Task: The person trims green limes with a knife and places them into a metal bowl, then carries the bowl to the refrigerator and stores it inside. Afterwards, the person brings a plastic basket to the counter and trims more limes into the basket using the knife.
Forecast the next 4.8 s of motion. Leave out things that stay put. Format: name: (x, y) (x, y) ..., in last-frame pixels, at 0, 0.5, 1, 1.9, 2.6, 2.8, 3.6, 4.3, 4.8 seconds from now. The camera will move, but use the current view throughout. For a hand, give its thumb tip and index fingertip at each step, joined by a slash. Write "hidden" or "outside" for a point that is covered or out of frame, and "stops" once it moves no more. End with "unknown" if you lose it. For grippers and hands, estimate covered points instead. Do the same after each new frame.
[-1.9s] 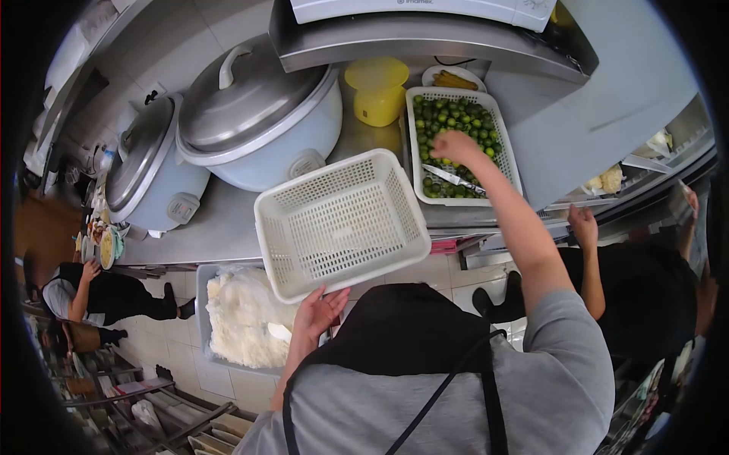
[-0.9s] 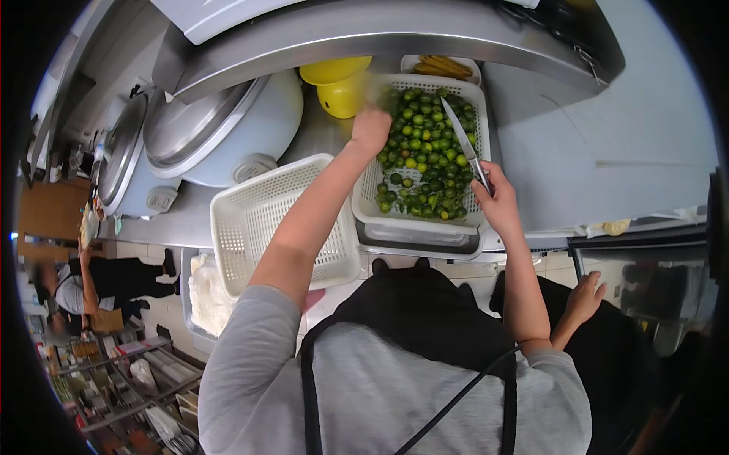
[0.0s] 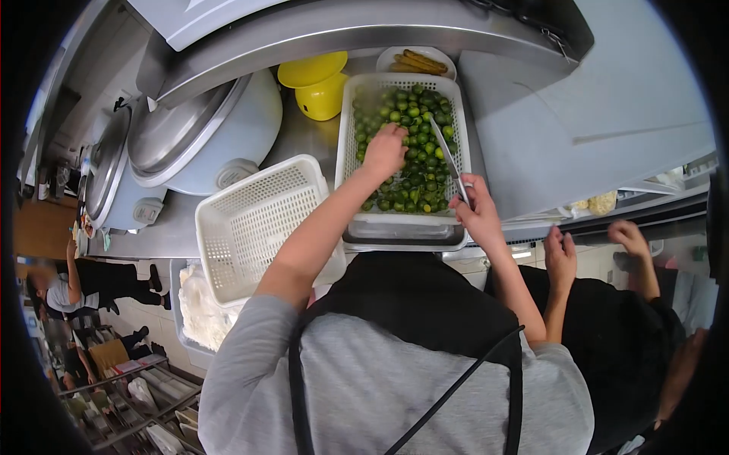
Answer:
small steel knife: (452, 167) (382, 184) (390, 171) (442, 158) (399, 172) (406, 165) (400, 175) (443, 166) (437, 170)
small green lime: hidden (345, 159) (361, 163) hidden (353, 168) (353, 165) (359, 164) (335, 227) (322, 261)
left hand: (399, 151)/(403, 135) (349, 165)/(345, 152) (368, 175)/(363, 160) (399, 159)/(399, 154) (370, 164)/(369, 152) (371, 164)/(371, 151) (379, 163)/(372, 150) (331, 168)/(329, 161) (381, 164)/(381, 153)
right hand: (455, 202)/(457, 183) (408, 208)/(400, 187) (412, 197)/(406, 176) (459, 191)/(454, 173) (419, 197)/(412, 180) (425, 194)/(417, 175) (421, 200)/(416, 181) (457, 193)/(455, 178) (449, 197)/(445, 180)

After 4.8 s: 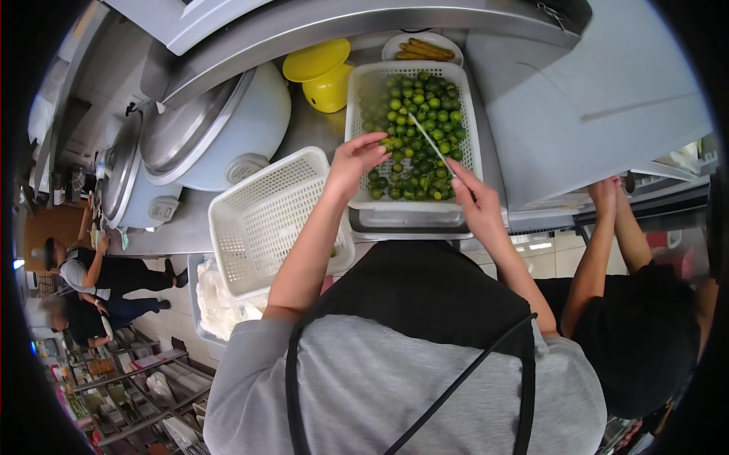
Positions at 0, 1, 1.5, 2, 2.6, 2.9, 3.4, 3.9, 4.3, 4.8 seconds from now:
small steel knife: (439, 154) (425, 164) (415, 166) (404, 168) (404, 166) (404, 176) (433, 160) (439, 157) (414, 166) (412, 160)
small green lime: (387, 143) (379, 151) (375, 150) (377, 153) (384, 154) (358, 149) (304, 242) stops
left hand: (384, 151)/(385, 141) (370, 152)/(374, 143) (369, 154)/(371, 142) (377, 155)/(376, 144) (385, 158)/(382, 147) (348, 153)/(350, 146) (307, 168)/(303, 165) (392, 161)/(395, 156) (384, 149)/(385, 138) (394, 161)/(391, 147)
right hand: (453, 182)/(449, 164) (439, 194)/(434, 178) (437, 193)/(431, 177) (426, 192)/(422, 173) (425, 192)/(420, 173) (425, 193)/(418, 174) (449, 184)/(447, 171) (452, 183)/(450, 169) (433, 192)/(430, 173) (430, 187)/(426, 167)

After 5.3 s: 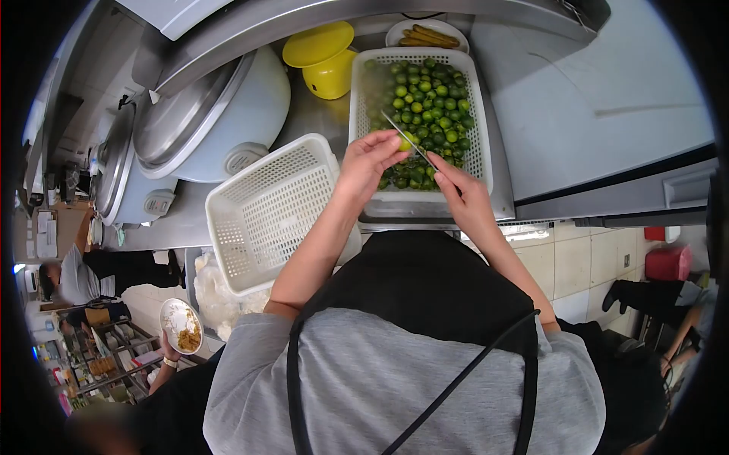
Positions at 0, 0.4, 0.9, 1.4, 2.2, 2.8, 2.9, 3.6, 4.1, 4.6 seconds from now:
white perforated plastic basket: (281, 214) (281, 214) (284, 202) (288, 184) stops
small steel knife: (418, 149) (469, 105) (468, 85) (473, 112) (433, 144) (420, 139) (416, 151) (415, 161) (446, 144) (430, 143)
small green lime: (407, 142) (304, 169) (345, 193) stops
small green lime: hidden hidden hidden hidden (392, 129) (402, 146) (384, 130) (359, 127) (314, 186) (276, 242)
left hand: (395, 141)/(397, 135) (302, 158)/(289, 150) (342, 158)/(324, 143) (368, 134)/(363, 122) (391, 138)/(393, 121) (405, 156)/(403, 140) (390, 141)/(385, 126) (351, 130)/(356, 127) (394, 135)/(395, 133) (391, 135)/(393, 120)
right hand: (439, 177)/(433, 156) (476, 138)/(483, 115) (486, 112)/(478, 87) (475, 139)/(479, 119) (448, 178)/(444, 158) (438, 173)/(434, 153) (437, 179)/(432, 159) (436, 185)/(432, 165) (458, 175)/(453, 158) (449, 176)/(444, 152)

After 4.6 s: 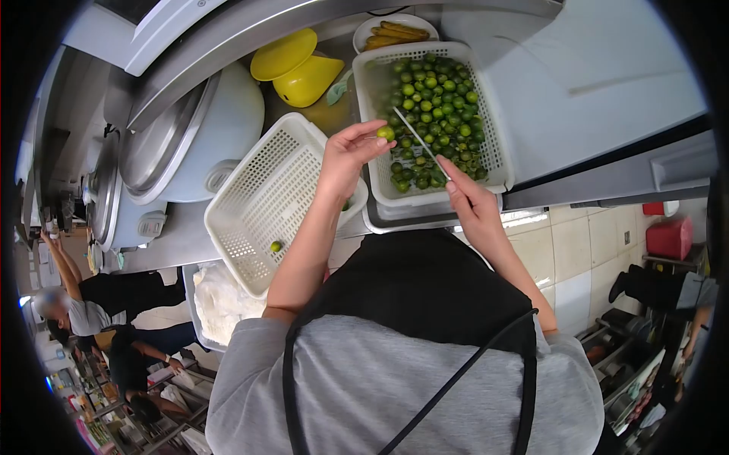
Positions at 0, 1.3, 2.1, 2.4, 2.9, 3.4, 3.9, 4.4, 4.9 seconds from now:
small steel knife: (428, 150) (446, 146) (410, 165) (410, 159) (438, 161) (453, 150) (414, 158) (429, 152) (417, 166)
small green lime: (385, 134) (263, 204) stops
small green lime: hidden hidden (375, 137) (387, 144) (331, 162) (294, 214) (263, 263) stops
left hand: (385, 144)/(385, 126) (398, 143)/(400, 141) (376, 140)/(374, 127) (389, 144)/(385, 132) (331, 160)/(332, 150) (397, 142)/(399, 136) (380, 141)/(381, 129) stops
right hand: (451, 186)/(444, 160) (466, 176)/(461, 156) (433, 192)/(426, 171) (433, 187)/(427, 165) (458, 189)/(452, 170) (471, 181)/(467, 159) (439, 188)/(433, 167) (446, 183)/(441, 165) (442, 194)/(437, 171)

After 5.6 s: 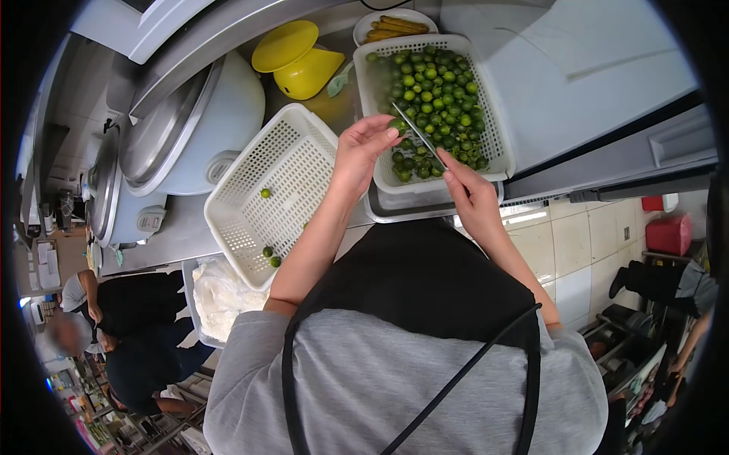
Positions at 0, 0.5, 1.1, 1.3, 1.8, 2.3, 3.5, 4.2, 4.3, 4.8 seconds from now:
small steel knife: (426, 140) (424, 149) (458, 143) (453, 132) (440, 139) (413, 149) (477, 134) (421, 155) (421, 154) (412, 158)
small green lime: (398, 126) (395, 126) (279, 239) stops
small green lime: hidden hidden hidden hidden (395, 120) (393, 135) hidden (261, 241) stops
small green lime: hidden hidden hidden hidden hidden hidden (421, 138) (392, 121) (393, 121) (371, 132)
left hand: (391, 131)/(392, 120) (398, 131)/(394, 117) (330, 159)/(330, 154) (392, 139)/(393, 136) (394, 133)/(398, 117) (392, 141)/(388, 126) (412, 144)/(417, 137) (388, 128)/(387, 115) (391, 129)/(387, 116) (355, 137)/(358, 129)
right hand: (448, 175)/(444, 153) (448, 179)/(442, 156) (474, 168)/(470, 149) (470, 160)/(466, 140) (461, 171)/(457, 150) (437, 176)/(431, 154) (488, 164)/(488, 143) (445, 186)/(439, 163) (442, 187)/(436, 165) (440, 183)/(434, 162)

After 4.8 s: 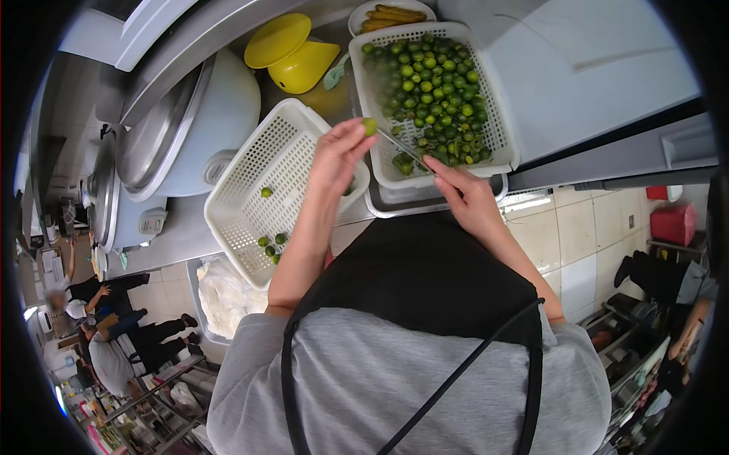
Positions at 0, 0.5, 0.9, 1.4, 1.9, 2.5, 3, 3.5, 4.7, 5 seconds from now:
small steel knife: (412, 154) (475, 120) (483, 125) (437, 108) (437, 108) (437, 108) (437, 108) (437, 108) (437, 108) hidden
small green lime: (369, 126) hidden hidden hidden (272, 236) (272, 236) (272, 236) (272, 236) hidden hidden
handful of green limes: hidden hidden hidden (370, 108) (385, 130) (368, 147) (384, 134) (370, 148) (286, 156) (276, 167)
left hand: (353, 133)/(356, 124) (399, 120)/(404, 117) (404, 118)/(403, 111) (368, 118)/(371, 103) (374, 131)/(378, 124) (364, 138)/(374, 136) (396, 141)/(394, 126) (367, 138)/(377, 133) (271, 157)/(288, 142) (263, 168)/(277, 153)
right hand: (442, 179)/(436, 157) (493, 152)/(491, 131) (499, 156)/(496, 136) (447, 126)/(439, 112) (404, 141)/(398, 121) (426, 149)/(426, 144) (402, 119)/(406, 127) (421, 154)/(425, 141) (396, 53)/(393, 49) (371, 64)/(368, 56)

